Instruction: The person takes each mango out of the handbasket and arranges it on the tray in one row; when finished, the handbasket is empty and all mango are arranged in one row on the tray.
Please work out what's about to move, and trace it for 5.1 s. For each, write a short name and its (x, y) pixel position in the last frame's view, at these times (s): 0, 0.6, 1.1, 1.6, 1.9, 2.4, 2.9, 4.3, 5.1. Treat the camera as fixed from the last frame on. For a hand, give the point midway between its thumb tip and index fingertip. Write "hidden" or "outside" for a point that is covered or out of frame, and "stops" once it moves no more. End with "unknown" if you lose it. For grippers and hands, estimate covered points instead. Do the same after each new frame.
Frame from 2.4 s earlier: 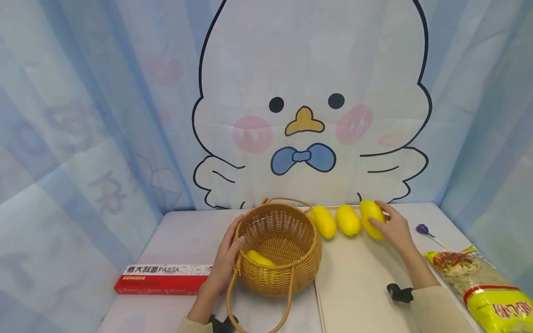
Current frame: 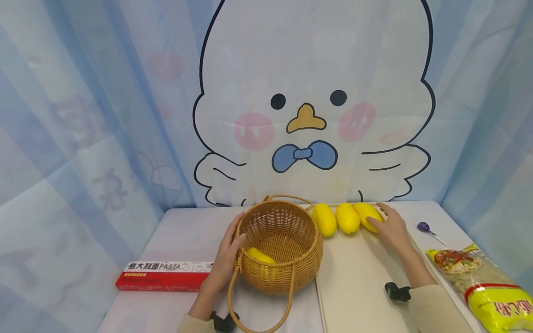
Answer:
right hand: (373, 209) (357, 200) (334, 200) (315, 206) (304, 212) (288, 221) (274, 229) (259, 254) (261, 257)

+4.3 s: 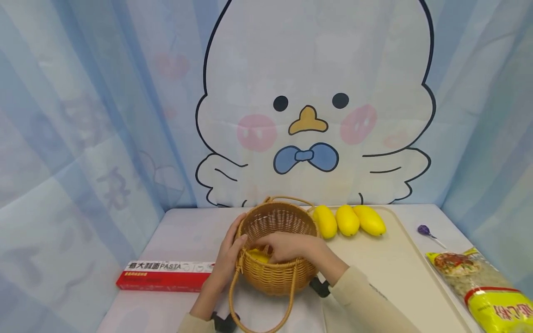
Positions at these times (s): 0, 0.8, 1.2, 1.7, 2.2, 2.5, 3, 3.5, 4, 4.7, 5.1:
yellow mango: (260, 257) (260, 256) (262, 255) (264, 254) (265, 253) (264, 250) (265, 240) (266, 234) (272, 226) (291, 209) (306, 203)
right hand: (260, 255) (262, 258) (263, 257) (265, 254) (267, 252) (266, 248) (267, 238) (268, 234) (275, 227) (294, 210) (308, 204)

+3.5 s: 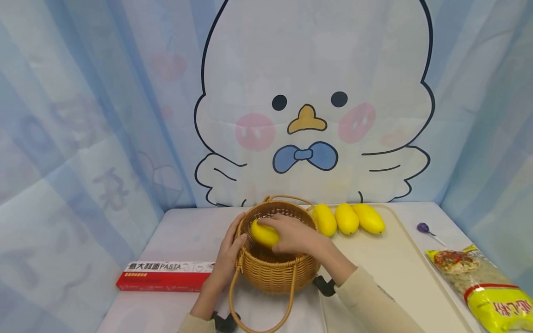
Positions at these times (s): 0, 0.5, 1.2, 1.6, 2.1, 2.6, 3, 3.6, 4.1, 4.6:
yellow mango: (266, 233) (272, 226) (291, 208) (305, 202) (326, 197) (351, 195) (369, 197) (388, 203) (390, 212) (388, 216)
right hand: (267, 234) (274, 227) (294, 210) (307, 204) (327, 198) (351, 196) (368, 196) (385, 203) (389, 211) (389, 214)

